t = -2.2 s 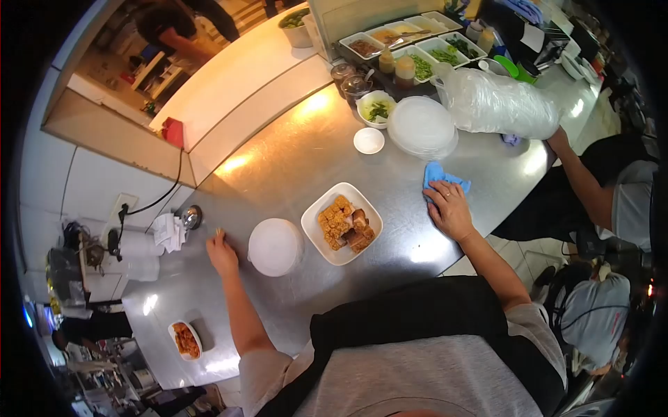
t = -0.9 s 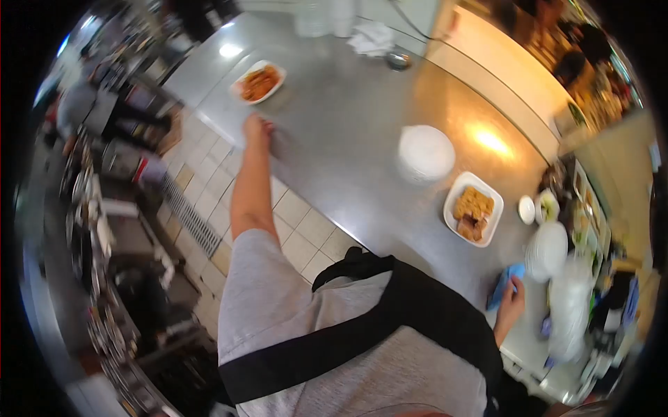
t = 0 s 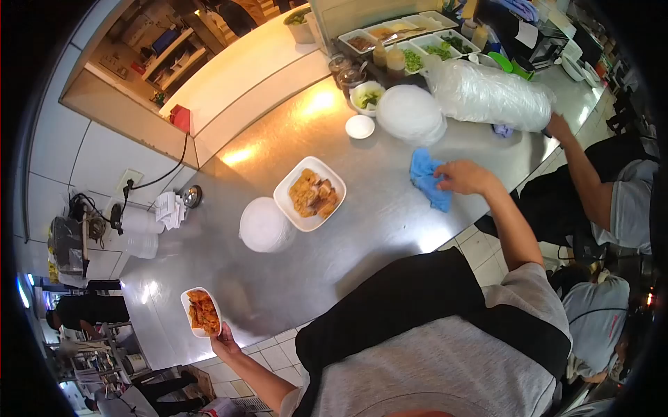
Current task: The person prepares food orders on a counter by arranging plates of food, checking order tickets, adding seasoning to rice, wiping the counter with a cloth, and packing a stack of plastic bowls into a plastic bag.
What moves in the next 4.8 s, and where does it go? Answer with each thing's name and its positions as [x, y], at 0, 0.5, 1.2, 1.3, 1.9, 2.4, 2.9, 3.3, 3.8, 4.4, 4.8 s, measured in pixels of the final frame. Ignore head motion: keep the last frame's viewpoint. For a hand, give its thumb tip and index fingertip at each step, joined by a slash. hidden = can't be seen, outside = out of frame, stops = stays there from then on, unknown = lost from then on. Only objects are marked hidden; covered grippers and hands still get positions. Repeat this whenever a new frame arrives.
white square plate of food in red-orange sauce: [201, 312] [258, 190] [341, 35] [346, 35] [361, 30] [345, 13] [423, 17] [435, 30] [433, 25] [377, 88] [397, 230]
small metal spoon: hidden [417, 23] [391, 35] [393, 34] outside [406, 31] hidden hidden hidden hidden hidden
squeeze bottle of amber sauce: [480, 36] [480, 36] [480, 36] [480, 36] [480, 36] [480, 36] [484, 20] [490, 4] [481, 15] [480, 31] [486, 45]
left hand: [214, 330]/[214, 324] [266, 231]/[262, 226] [336, 47]/[334, 51] [340, 45]/[338, 50] [354, 39]/[355, 43] [340, 23]/[337, 28] [415, 25]/[413, 28] [427, 36]/[427, 39] [426, 34]/[424, 33] [379, 123]/[368, 115] [391, 263]/[384, 251]
right hand: [441, 182]/[440, 173] [427, 26]/[427, 26] [393, 31]/[390, 31] [400, 34]/[399, 36] [386, 4]/[387, 5] [463, 7]/[463, 6] [480, 19]/[480, 11] [475, 12]/[469, 6] [477, 13]/[468, 1] [477, 30]/[480, 21] [506, 47]/[499, 41]

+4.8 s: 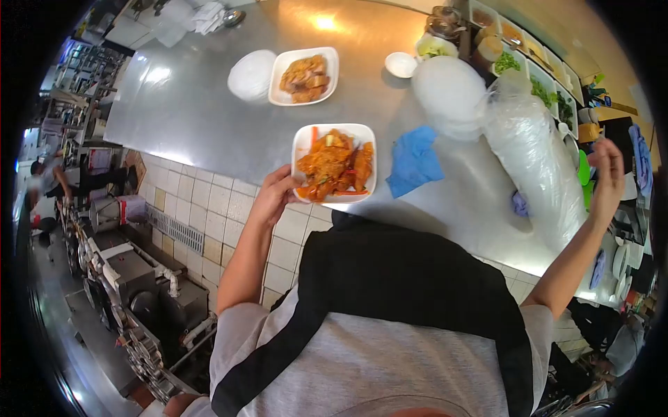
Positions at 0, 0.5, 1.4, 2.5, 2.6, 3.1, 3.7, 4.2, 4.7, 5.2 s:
blue cleaning cloth: [414, 162] [403, 160] [380, 166] [415, 182] [417, 170] [417, 151] [379, 141] [383, 143] [383, 145] [389, 142]
white square plate of food in red-orange sauce: [334, 164] [333, 161] [327, 158] [308, 163] [308, 163] [319, 157] stops
left hand: [299, 182]/[308, 169] [267, 135]/[273, 127] [288, 172]/[293, 155] [383, 215]/[378, 206] [369, 212]/[367, 206] [283, 179]/[285, 165] [284, 170]/[288, 151] stops
right hand: [599, 149]/[599, 139] [409, 137]/[415, 130] [345, 133]/[347, 128] [425, 152]/[425, 131] [430, 131]/[430, 111] [444, 155]/[451, 148] [328, 110]/[330, 108] [350, 114]/[347, 111] [351, 120]/[343, 119] [394, 143]/[400, 141]

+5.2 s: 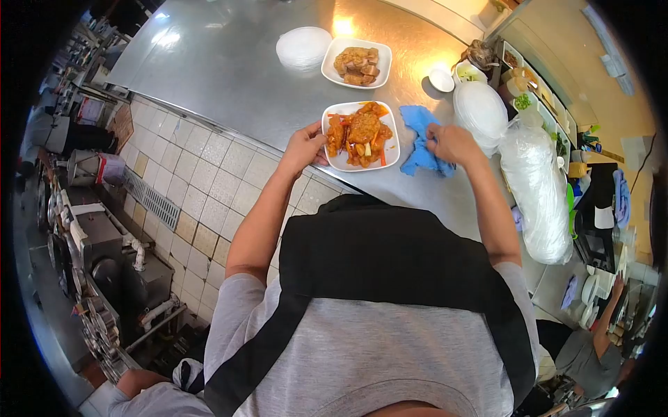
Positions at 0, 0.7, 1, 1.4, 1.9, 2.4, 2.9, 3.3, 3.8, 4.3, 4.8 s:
blue cleaning cloth: [422, 141] [398, 115] [416, 126] [421, 144] [423, 132] [422, 145] [423, 143] [413, 138] [419, 144] [418, 141] [412, 141]
white square plate of food in red-orange sauce: [360, 136] [364, 137] [364, 137] [364, 137] [363, 133] [365, 146] [364, 147] [355, 143] [362, 149] [361, 148] [313, 131]
left hand: [326, 139]/[330, 124] [329, 141]/[335, 126] [329, 141]/[333, 125] [328, 139]/[329, 124] [334, 151]/[336, 141] [331, 125]/[336, 120] [330, 124]/[337, 120] [317, 127]/[323, 121] [330, 123]/[337, 119] [330, 123]/[338, 120] [273, 125]/[280, 119]
right hand: [431, 142]/[434, 141] [396, 114]/[400, 114] [427, 118]/[427, 103] [430, 138]/[426, 129] [426, 101]/[427, 99] [391, 110]/[390, 107] [382, 110]/[385, 106] [410, 116]/[412, 114] [378, 112]/[379, 108] [390, 111]/[393, 108] [420, 144]/[414, 127]

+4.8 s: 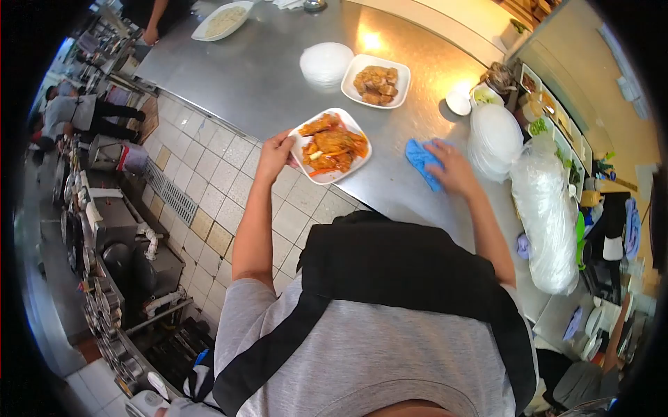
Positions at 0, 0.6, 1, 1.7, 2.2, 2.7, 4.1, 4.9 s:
blue cleaning cloth: [424, 163] [419, 124] [374, 157] [499, 236] [499, 247] [493, 228] [160, 266] [107, 222]
white square plate of food in red-orange sauce: [330, 146] [256, 57] stops
short stack of round plastic lids: [327, 64] [327, 64] [331, 64] [359, 163] [468, 195] [476, 187] hidden hidden
left hand: [292, 138]/[299, 132] [246, 97]/[253, 97] [333, 52]/[333, 39] [362, 162]/[367, 134] [476, 196]/[489, 179] [485, 224]/[496, 211] [157, 267]/[145, 267] [103, 217]/[100, 219]
right hand: [432, 167]/[427, 149] [417, 140]/[417, 118] [368, 182]/[363, 161] [492, 244]/[502, 233] [498, 256]/[502, 246] [512, 229]/[509, 218] [174, 269]/[167, 269] [104, 221]/[105, 231]

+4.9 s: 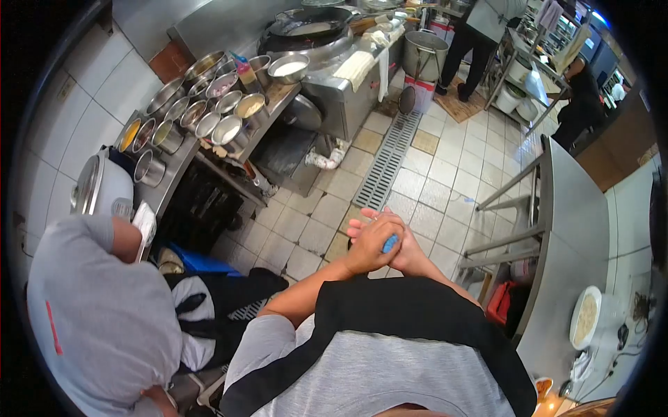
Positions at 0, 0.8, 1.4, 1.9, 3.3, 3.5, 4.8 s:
blue cleaning cloth: [390, 243] [380, 88] [383, 98] [399, 89] [390, 114] [407, 129] outside
left hand: [402, 237]/[400, 234] [397, 82]/[402, 88] [385, 95]/[385, 103] [395, 91]/[399, 76] [385, 98]/[385, 106] [387, 122]/[384, 122] outside
right hand: [388, 210]/[367, 213] [365, 111]/[378, 109] [384, 103]/[384, 101] [400, 98]/[400, 99] [398, 119]/[399, 117] [408, 138]/[413, 133] outside

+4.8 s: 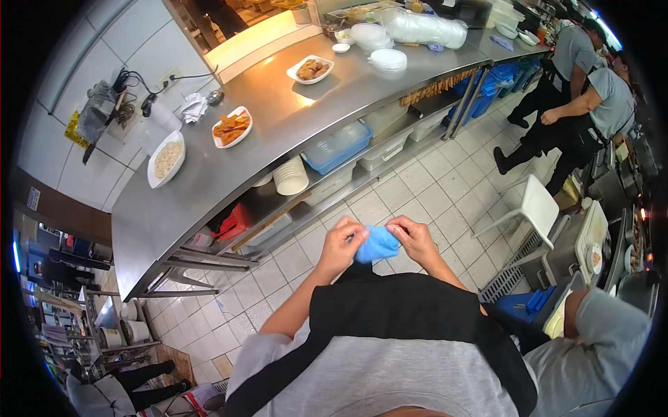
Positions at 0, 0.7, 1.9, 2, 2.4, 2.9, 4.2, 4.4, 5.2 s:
blue cleaning cloth: [376, 243] [418, 93] [319, 90] [323, 94] [292, 106] [270, 112] [263, 121] [260, 123] [282, 136]
large white plate of rice: [166, 160] [166, 160] [166, 160] [166, 161] [182, 164] [278, 150] [252, 161] [252, 167] [240, 162]
left hand: [367, 234]/[365, 231] [407, 104]/[402, 98] [192, 148]/[196, 154] [174, 158]/[177, 163] [191, 165]/[186, 171] [262, 169]/[251, 173] [232, 178]/[235, 187] [226, 185]/[231, 192] [250, 170]/[251, 175]
right hand: [391, 230]/[389, 227] [425, 75]/[422, 76] [328, 104]/[313, 94] [337, 110]/[321, 101] [304, 119]/[287, 114] [277, 109]/[272, 120] [247, 119]/[248, 130] [244, 119]/[243, 132] [266, 123]/[262, 140]

